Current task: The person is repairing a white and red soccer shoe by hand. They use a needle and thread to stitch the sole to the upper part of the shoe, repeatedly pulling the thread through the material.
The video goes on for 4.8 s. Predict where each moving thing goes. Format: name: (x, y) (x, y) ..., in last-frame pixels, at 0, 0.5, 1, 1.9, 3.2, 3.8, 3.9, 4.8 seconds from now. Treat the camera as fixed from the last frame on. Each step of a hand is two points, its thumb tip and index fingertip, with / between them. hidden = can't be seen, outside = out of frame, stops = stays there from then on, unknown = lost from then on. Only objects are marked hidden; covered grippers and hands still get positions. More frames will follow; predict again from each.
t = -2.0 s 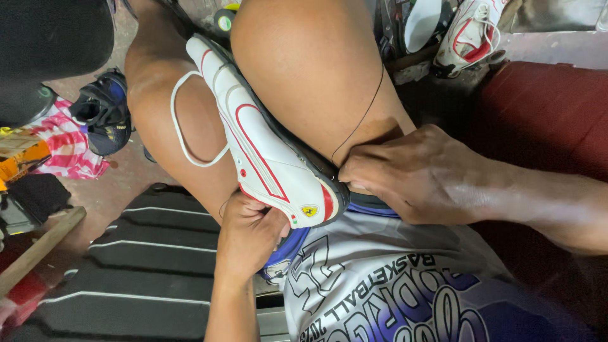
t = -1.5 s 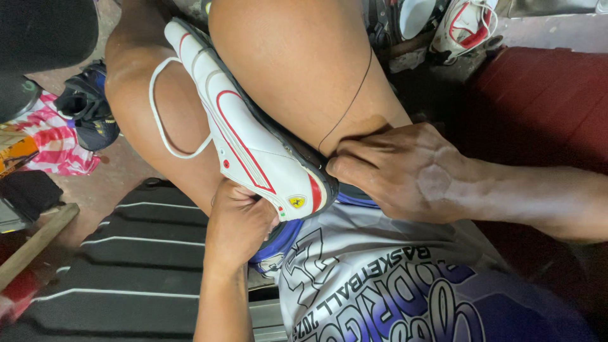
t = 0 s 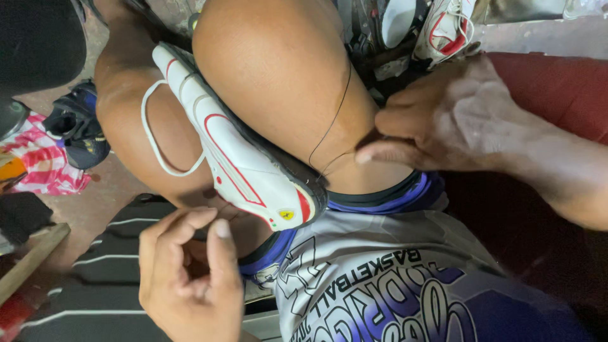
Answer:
white and red soccer shoe: (242, 152) (227, 148) (225, 154) (225, 154) (251, 156) (240, 164) (239, 166) (251, 164)
stitching awl needle: (366, 143) (353, 196) (413, 162) hidden (363, 165) (349, 177) (345, 184) (355, 184)
black thread: (334, 119) (334, 110) (356, 186) (329, 116) (348, 108) (336, 119) (348, 102) (348, 102)
left hand: (242, 220)/(228, 207) (295, 197)/(295, 192) (283, 211)/(273, 161) (341, 217)/(267, 132) (248, 220)/(230, 253) (281, 212)/(278, 201) (297, 209)/(294, 198) (287, 215)/(280, 195)
right hand: (375, 157)/(412, 128) (342, 238)/(324, 174) (381, 192)/(378, 193) (383, 139)/(362, 111) (326, 218)/(313, 151) (317, 234)/(306, 160) (317, 241)/(303, 165) (345, 205)/(361, 184)

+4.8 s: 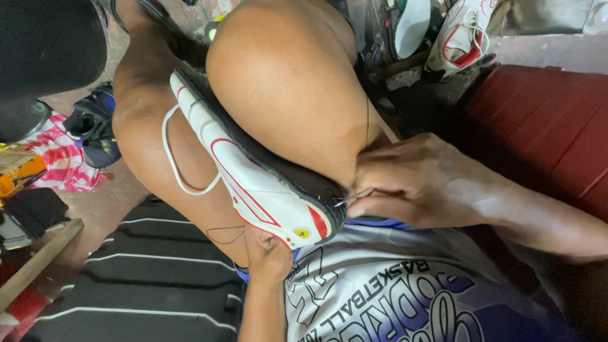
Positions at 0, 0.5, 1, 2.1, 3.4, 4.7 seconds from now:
white and red soccer shoe: (255, 173) (258, 175) (260, 179) (261, 175) (271, 143) (223, 156)
stitching awl needle: (359, 196) (326, 169) (348, 139) (341, 147) hidden hidden
left hand: (291, 223)/(283, 203) (306, 222)/(301, 209) (300, 231)/(299, 210) (300, 219)/(296, 204) (375, 316)/(330, 278) (371, 287)/(324, 255)
right hand: (349, 218)/(365, 195) (325, 184)/(342, 199) (339, 158)/(358, 179) (323, 169)/(347, 182) (373, 216)/(324, 168) (333, 183)/(317, 164)

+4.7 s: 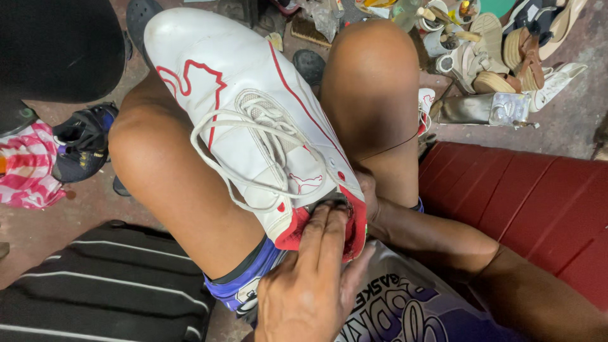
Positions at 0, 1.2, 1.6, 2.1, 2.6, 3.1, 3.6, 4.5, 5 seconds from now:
white and red soccer shoe: (261, 123) (261, 131) (260, 126) (264, 117) (258, 125) (258, 117) (262, 113) (262, 168) (276, 177)
left hand: (371, 247)/(338, 209) (350, 250)/(353, 230) (353, 242)/(350, 221) (359, 241)/(354, 218) (351, 250)/(356, 221) (355, 233)/(352, 212) (356, 223)/(350, 199) (306, 233)/(304, 233) (298, 234)/(302, 234)
right hand: (326, 187)/(309, 177) (337, 184)/(324, 176) (340, 179)/(328, 174) (345, 174)/(333, 169) (348, 174)/(335, 171) (349, 174)/(336, 174) (357, 166)/(340, 169) (341, 197)/(314, 170) (341, 238)/(322, 175)

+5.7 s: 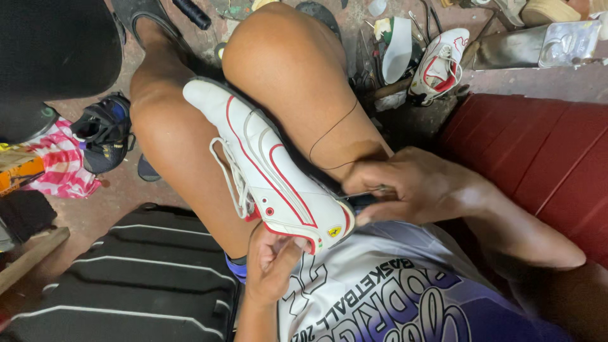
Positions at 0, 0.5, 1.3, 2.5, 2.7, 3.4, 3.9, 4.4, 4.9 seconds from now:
white and red soccer shoe: (271, 171) (267, 171) (251, 186) (276, 183) (275, 180) (278, 183) (273, 184) stops
stitching awl needle: (378, 191) (379, 176) (368, 200) (335, 165) (342, 165) (357, 169) (358, 170) (369, 170) (373, 166)
black thread: (328, 133) (342, 126) (335, 136) stops
left hand: (298, 243)/(305, 228) (303, 225)/(310, 218) (297, 251)/(295, 230) (317, 236)/(316, 226) (320, 231)/(315, 218) (326, 228)/(317, 213) (328, 227)/(317, 208) (328, 222)/(315, 202) (321, 251)/(327, 230)
right hand: (362, 216)/(356, 190) (361, 194)/(355, 180) (349, 229)/(342, 192) (313, 180)/(326, 191) (325, 183)/(335, 194) (344, 183)/(353, 195) (344, 185)/(355, 198) (354, 183)/(364, 197) (359, 181)/(367, 196)

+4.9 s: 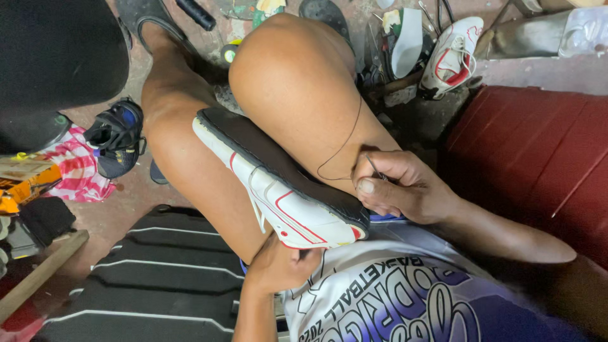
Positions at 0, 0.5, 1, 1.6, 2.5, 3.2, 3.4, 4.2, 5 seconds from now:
white and red soccer shoe: (278, 185) (215, 189) (199, 195) (179, 196) (230, 151) (240, 149) (248, 143) (273, 136) (273, 177)
stitching awl needle: (376, 170) (366, 216) (354, 270) (317, 261) (330, 198) (334, 196) (343, 191) (356, 191) (355, 212)
left hand: (327, 251)/(332, 230) (285, 269)/(261, 215) (276, 286)/(266, 207) (279, 280)/(271, 228) (318, 223)/(310, 207) (309, 226)/(304, 214) (239, 246)/(246, 248) (222, 252)/(245, 242) (312, 236)/(313, 235)
right hand: (362, 185)/(370, 199) (417, 142)/(407, 153) (370, 260)/(348, 244) (359, 262)/(325, 254) (350, 200)/(338, 196) (337, 196)/(339, 189) (354, 192)/(348, 184) (370, 188)/(352, 186) (369, 214)/(365, 208)

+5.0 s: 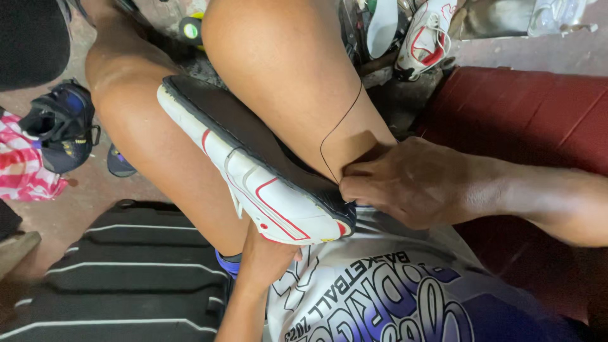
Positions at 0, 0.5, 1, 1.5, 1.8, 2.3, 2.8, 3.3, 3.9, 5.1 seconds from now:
white and red soccer shoe: (258, 166) (255, 169) (257, 169) (254, 165) (246, 164) (236, 167) (234, 164) (238, 166) (238, 157) (257, 182)
stitching awl needle: (349, 201) (354, 196) (359, 191) (361, 199) (363, 204) (365, 214) (341, 222) (342, 226) (342, 230) (354, 202)
black thread: (333, 131) (333, 131) (325, 136) (321, 133) (321, 127) (371, 143) (349, 136) (350, 144) (351, 143) (353, 134)
left hand: (301, 227)/(303, 226) (306, 229)/(306, 223) (307, 232)/(308, 229) (337, 243)/(315, 227) (344, 217)/(344, 201) (272, 245)/(266, 216) (362, 254)/(318, 183) (359, 257)/(304, 176) (311, 248)/(284, 212) (313, 231)/(312, 229)
right hand: (364, 203)/(359, 196) (361, 205)/(355, 198) (375, 183)/(396, 165) (373, 206)/(393, 176) (378, 226)/(394, 193) (359, 231)/(366, 218) (342, 235)/(341, 223) unknown

